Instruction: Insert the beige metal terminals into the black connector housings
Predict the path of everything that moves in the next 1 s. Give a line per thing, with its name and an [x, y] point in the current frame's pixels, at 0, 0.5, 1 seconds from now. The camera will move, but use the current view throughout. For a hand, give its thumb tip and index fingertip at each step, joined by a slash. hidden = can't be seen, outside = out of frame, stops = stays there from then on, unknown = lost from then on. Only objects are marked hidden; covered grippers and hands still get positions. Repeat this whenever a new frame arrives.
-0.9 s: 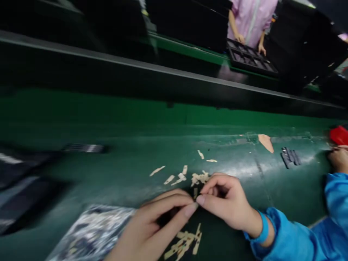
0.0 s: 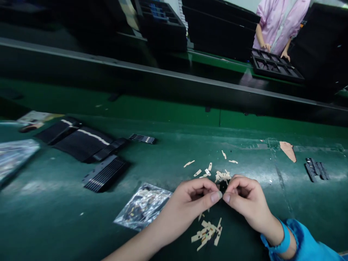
left hand: [222, 194]/[219, 199] [225, 195]/[215, 204] [151, 143]/[155, 135]

